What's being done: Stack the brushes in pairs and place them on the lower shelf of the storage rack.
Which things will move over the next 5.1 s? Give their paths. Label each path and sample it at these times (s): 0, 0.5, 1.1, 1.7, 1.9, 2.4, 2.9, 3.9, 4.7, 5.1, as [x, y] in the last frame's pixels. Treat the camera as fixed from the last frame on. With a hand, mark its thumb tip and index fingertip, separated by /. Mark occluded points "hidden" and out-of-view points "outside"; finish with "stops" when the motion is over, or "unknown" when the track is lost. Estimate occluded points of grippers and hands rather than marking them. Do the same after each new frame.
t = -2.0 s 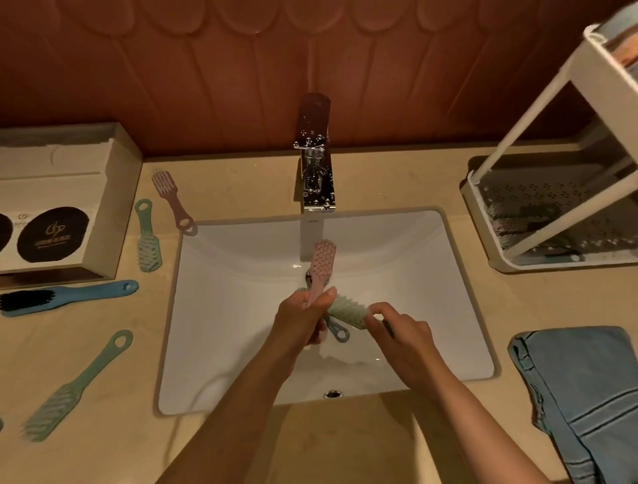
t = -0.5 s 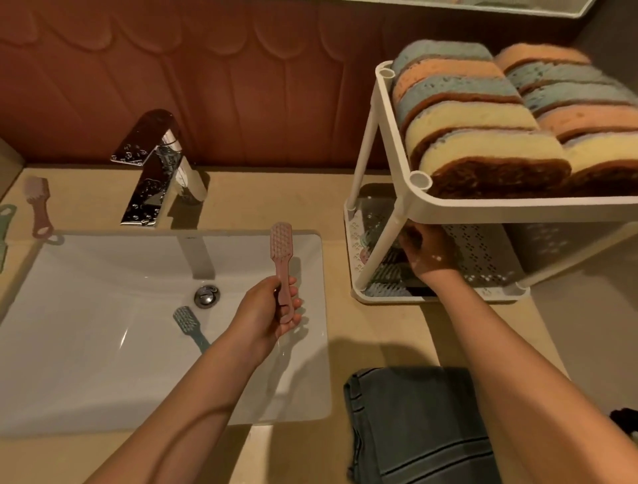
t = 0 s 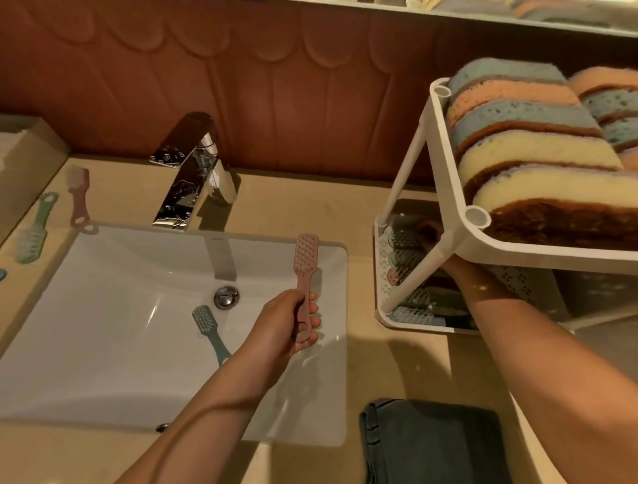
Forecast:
pink brush: [304, 284] [313, 291] [368, 342] [465, 327] [483, 326] [473, 315] [464, 320] hidden hidden hidden
left hand: [306, 296]/[320, 297] [306, 300]/[324, 309] [355, 357]/[368, 375] [414, 309]/[403, 268] [427, 295]/[425, 270] [412, 287]/[412, 270] [407, 293]/[403, 268] [94, 326]/[101, 329] [41, 242]/[10, 241] [40, 255]/[11, 251]

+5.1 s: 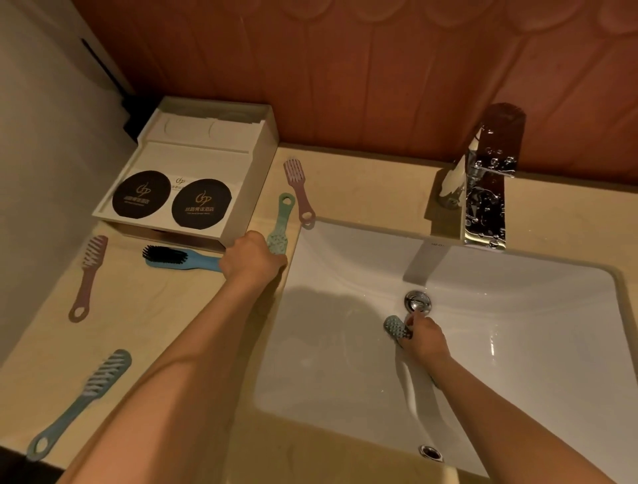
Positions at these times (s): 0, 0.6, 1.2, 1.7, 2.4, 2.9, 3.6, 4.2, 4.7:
teal brush: [403, 337] [412, 333] [453, 367] [587, 393] outside outside outside outside outside
light green brush: [281, 226] [331, 303] [409, 330] [511, 347] outside outside outside outside outside
left hand: [285, 252]/[257, 245] [320, 304]/[312, 299] [404, 304]/[406, 294] [521, 323]/[526, 308] outside outside outside outside outside
right hand: [400, 335]/[406, 330] [400, 320]/[401, 294] [432, 331]/[430, 305] [552, 346]/[561, 321] outside outside outside outside outside

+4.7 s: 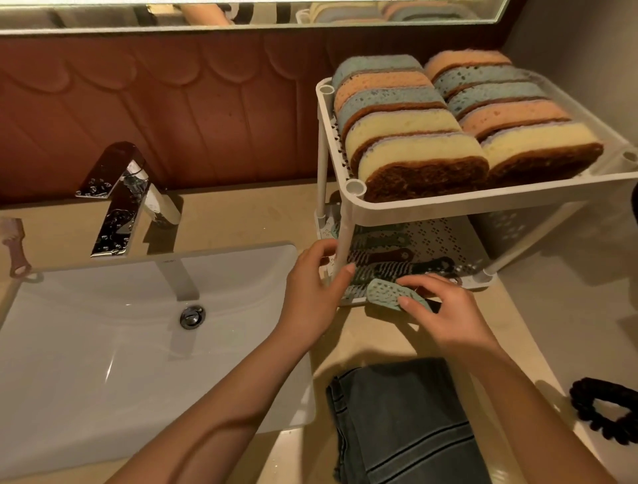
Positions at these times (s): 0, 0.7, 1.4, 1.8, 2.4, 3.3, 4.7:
light green brush: [402, 298] [396, 247] [394, 253] hidden hidden hidden hidden
pink brush: [16, 247] [16, 247] [16, 247] [16, 247] [16, 247] [16, 247] outside
left hand: [352, 263]/[347, 243] [349, 255]/[349, 243] [350, 253]/[348, 242] [318, 292]/[316, 281] [95, 351]/[105, 352] outside outside
right hand: [399, 296]/[394, 279] [399, 246]/[392, 236] [394, 252]/[390, 244] [355, 292]/[348, 281] [151, 343]/[150, 339] [8, 315]/[0, 275] outside

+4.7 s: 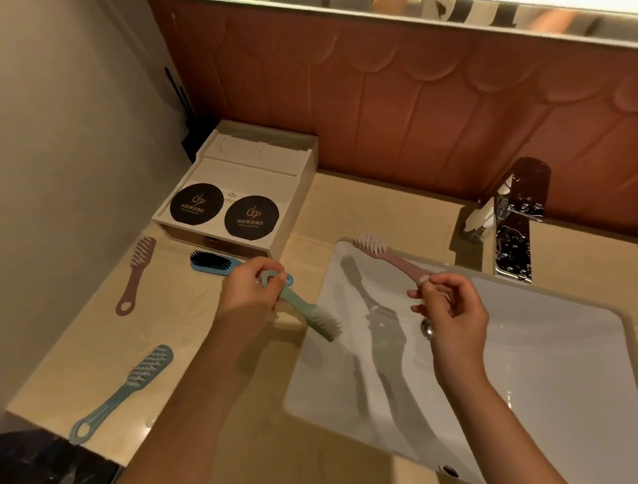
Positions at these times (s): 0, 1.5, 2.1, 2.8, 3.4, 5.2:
pink brush: [401, 262] [562, 385] outside outside outside outside
light green brush: [301, 305] [586, 369] outside outside outside outside
left hand: [284, 271]/[284, 269] [514, 352]/[516, 361] outside outside outside outside
right hand: [425, 281]/[428, 281] outside/[631, 402] outside outside outside outside

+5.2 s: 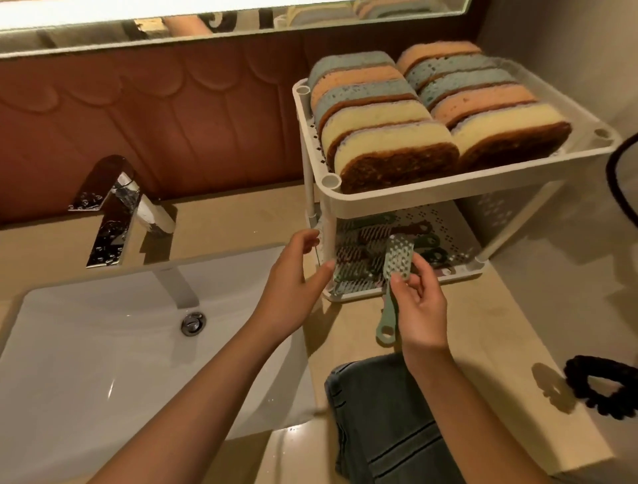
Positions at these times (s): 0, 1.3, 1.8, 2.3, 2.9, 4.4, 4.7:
left hand: [336, 255]/[325, 225] [343, 243]/[340, 242] [346, 244]/[338, 238] [336, 279]/[332, 262] [175, 379]/[184, 377] outside outside
right hand: [392, 272]/[405, 248] [390, 213]/[394, 208] [392, 220]/[390, 217] [368, 278]/[362, 275] [211, 362]/[203, 363] outside outside

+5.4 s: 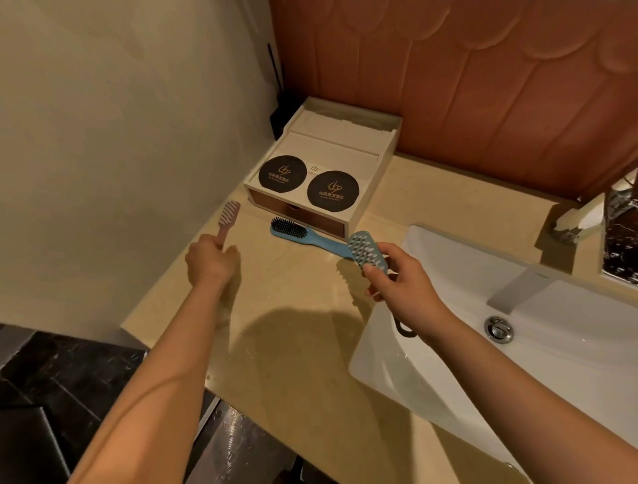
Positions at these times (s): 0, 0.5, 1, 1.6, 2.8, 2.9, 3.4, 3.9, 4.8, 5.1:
teal brush: [381, 279] [403, 288] [433, 302] [539, 343] outside outside outside outside outside outside
pink brush: [223, 230] [226, 233] [246, 256] [393, 326] outside outside outside outside outside outside
left hand: [232, 244]/[219, 244] [229, 246]/[213, 255] [251, 260]/[248, 272] [378, 325]/[370, 336] outside outside outside outside outside outside
right hand: [364, 259]/[361, 242] [389, 272]/[383, 258] [415, 286]/[409, 272] [532, 315]/[523, 300] outside outside outside outside outside outside

